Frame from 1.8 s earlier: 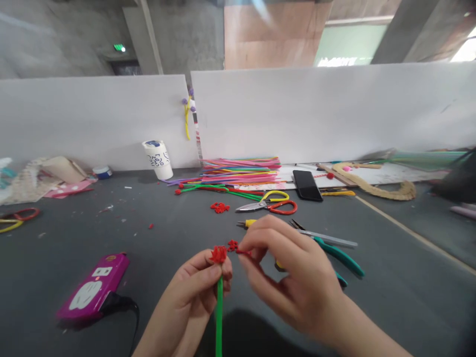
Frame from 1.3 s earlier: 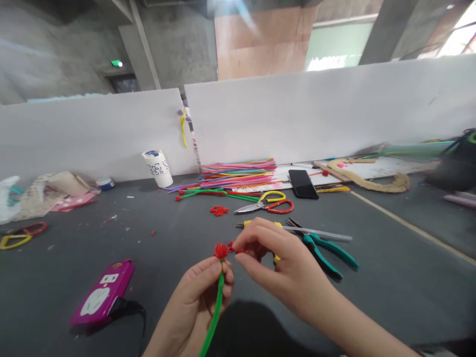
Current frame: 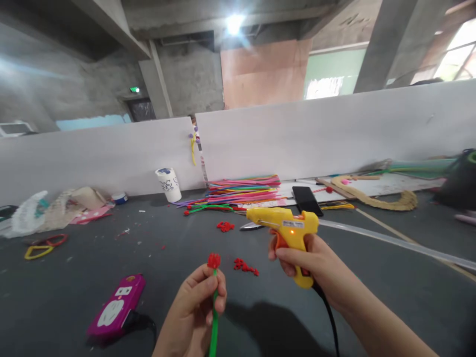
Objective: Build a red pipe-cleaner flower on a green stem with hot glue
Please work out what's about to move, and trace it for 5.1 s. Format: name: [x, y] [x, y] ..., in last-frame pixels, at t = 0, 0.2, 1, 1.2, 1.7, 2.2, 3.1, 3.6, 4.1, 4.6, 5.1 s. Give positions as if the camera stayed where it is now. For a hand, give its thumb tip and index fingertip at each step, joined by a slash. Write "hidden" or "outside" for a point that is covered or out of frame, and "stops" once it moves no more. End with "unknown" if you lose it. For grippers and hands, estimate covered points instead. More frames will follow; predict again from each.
red pipe-cleaner flower on green stem: [215, 290] [213, 286] [208, 289] [207, 289] [207, 290] [206, 289] [206, 289] [207, 289] [206, 289] [206, 287] [208, 284]
yellow hot glue gun: [290, 227] [287, 258] [260, 311] [259, 310] [256, 309] [248, 306] [251, 307] [246, 306] [243, 305] [245, 302] [265, 243]
left hand: [223, 276]/[216, 285] [218, 270]/[213, 277] [215, 274]/[209, 279] [212, 275]/[211, 281] [210, 276]/[208, 279] [208, 275]/[209, 279] [209, 276]/[210, 271] [210, 276]/[210, 272] [208, 276]/[209, 273] [210, 273]/[208, 279] [213, 264]/[213, 267]
right hand: [273, 250]/[273, 249] [266, 270]/[269, 272] [258, 316]/[272, 326] [260, 318]/[278, 330] [259, 314]/[280, 332] [248, 308]/[279, 331] [258, 311]/[282, 332] [256, 309]/[281, 335] [251, 306]/[279, 331] [255, 305]/[278, 326] [267, 253]/[269, 258]

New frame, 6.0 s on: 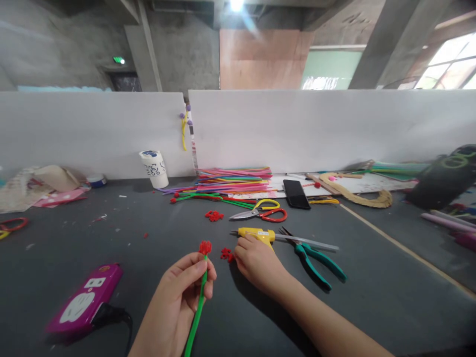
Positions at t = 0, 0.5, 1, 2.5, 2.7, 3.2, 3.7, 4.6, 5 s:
red pipe-cleaner flower on green stem: [204, 281] [208, 281] [221, 286] [224, 294] [225, 295] [226, 296] [228, 296] [228, 302] [223, 299]
small red pipe-cleaner petal: hidden [238, 254] [233, 260] [229, 263] [229, 264] [229, 265] [230, 267] [231, 270] hidden
left hand: [210, 261]/[209, 265] [215, 260]/[216, 258] [222, 268]/[222, 261] [230, 279]/[229, 276] [230, 280]/[229, 275] [231, 282]/[230, 282] [233, 278]/[232, 277] [234, 284]/[230, 286] [231, 280]/[230, 287]
right hand: [230, 260]/[230, 251] [232, 249]/[234, 247] [239, 258]/[233, 262] [234, 264]/[234, 280] [234, 266]/[234, 280] [235, 266]/[235, 281] [238, 272]/[235, 281] [240, 283]/[231, 287] [245, 273]/[236, 279]

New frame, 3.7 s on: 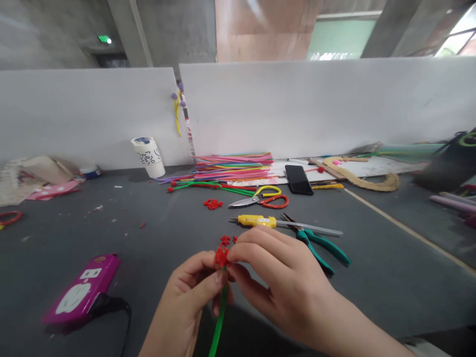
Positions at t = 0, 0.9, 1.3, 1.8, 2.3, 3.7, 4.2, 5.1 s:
red pipe-cleaner flower on green stem: [224, 290] [224, 296] [219, 292] [217, 273] [216, 273] [203, 275] [207, 277] [198, 279]
left hand: [230, 270]/[229, 268] [231, 276]/[227, 277] [228, 272]/[227, 279] [224, 273]/[221, 285] [222, 270]/[216, 286] [213, 253]/[211, 254] [216, 257]/[214, 261] [202, 247]/[202, 257]
right hand: [235, 263]/[231, 273] [238, 275]/[227, 280] [242, 264]/[232, 271] [240, 264]/[239, 281] [243, 257]/[237, 269] [244, 242]/[249, 253] [228, 250]/[235, 259] [263, 235]/[273, 241]

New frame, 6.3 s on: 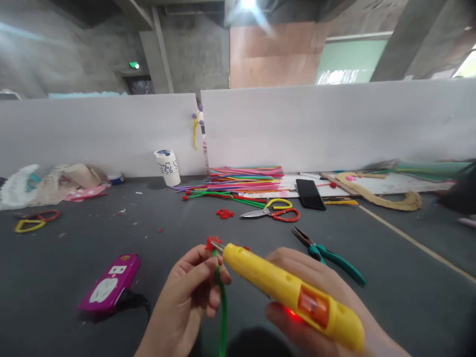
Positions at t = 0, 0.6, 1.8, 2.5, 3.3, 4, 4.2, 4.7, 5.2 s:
red pipe-cleaner flower on green stem: [219, 277] [217, 277] [216, 277] [210, 269] [214, 270] [222, 275] [231, 278] [236, 282] [237, 282]
yellow hot glue gun: [289, 290] [276, 303] [273, 302] [283, 239] [269, 238] stops
small red pipe-cleaner petal: hidden hidden hidden hidden hidden [246, 244] [238, 247] [236, 252] [237, 251]
left hand: [223, 257]/[218, 259] [220, 257]/[216, 258] [219, 258]/[214, 261] [206, 245]/[205, 250] [215, 246]/[213, 249] [225, 252]/[224, 257] [234, 258]/[232, 263] [240, 263]/[238, 272] [241, 264]/[237, 275]
right hand: [267, 299]/[281, 307] [259, 302]/[284, 327] [261, 299]/[286, 325] [271, 255]/[268, 249] [240, 256]/[240, 248] [248, 242]/[242, 243] [244, 246]/[242, 249] [241, 249]/[236, 257] [243, 248]/[240, 255]

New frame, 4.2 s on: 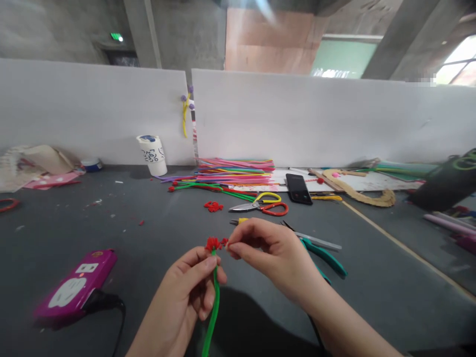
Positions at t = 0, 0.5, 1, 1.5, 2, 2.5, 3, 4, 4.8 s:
red pipe-cleaner flower on green stem: [216, 278] [222, 282] [222, 282] [222, 282] [222, 284] stops
small red pipe-cleaner petal: [225, 244] [222, 249] [225, 249] [226, 251] [225, 251] [222, 253] [219, 252] hidden hidden
left hand: [220, 256]/[218, 260] [227, 262]/[224, 270] [227, 262]/[224, 274] [228, 262]/[226, 273] [227, 262]/[224, 273] [229, 264]/[225, 279] stops
right hand: [232, 243]/[230, 246] [228, 246]/[223, 255] [231, 245]/[227, 254] [232, 245]/[228, 255] [231, 246]/[227, 255] [226, 247]/[224, 257] [225, 249]/[222, 258] [229, 258]/[225, 265] [230, 257]/[224, 267]

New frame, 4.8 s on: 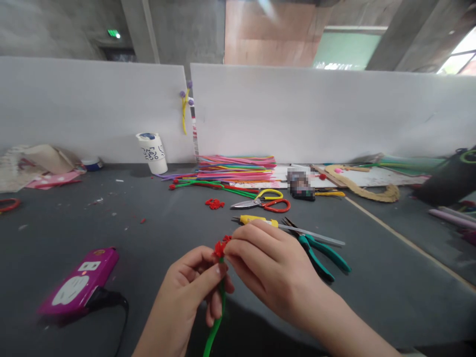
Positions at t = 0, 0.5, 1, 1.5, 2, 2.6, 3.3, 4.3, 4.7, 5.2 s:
red pipe-cleaner flower on green stem: [222, 284] [222, 284] [222, 284] [222, 283] [223, 284] [211, 275] [209, 279] [190, 277] stops
yellow hot glue gun: [262, 221] [262, 221] [262, 221] [262, 221] [262, 221] [265, 227] [269, 203] [276, 286] [273, 282] [272, 287]
left hand: [232, 260]/[227, 274] [232, 258]/[227, 274] [232, 260]/[227, 274] [231, 259]/[226, 271] [234, 262]/[228, 276] [217, 255]/[219, 266] [211, 256]/[210, 266] [195, 254]/[191, 255] stops
right hand: [232, 254]/[226, 265] [232, 253]/[227, 264] [230, 256]/[226, 263] [234, 254]/[229, 260] [230, 257]/[228, 265] [260, 232]/[277, 250] [264, 220]/[265, 219] [246, 293]/[271, 318] [244, 288]/[273, 309] [245, 287]/[277, 312]

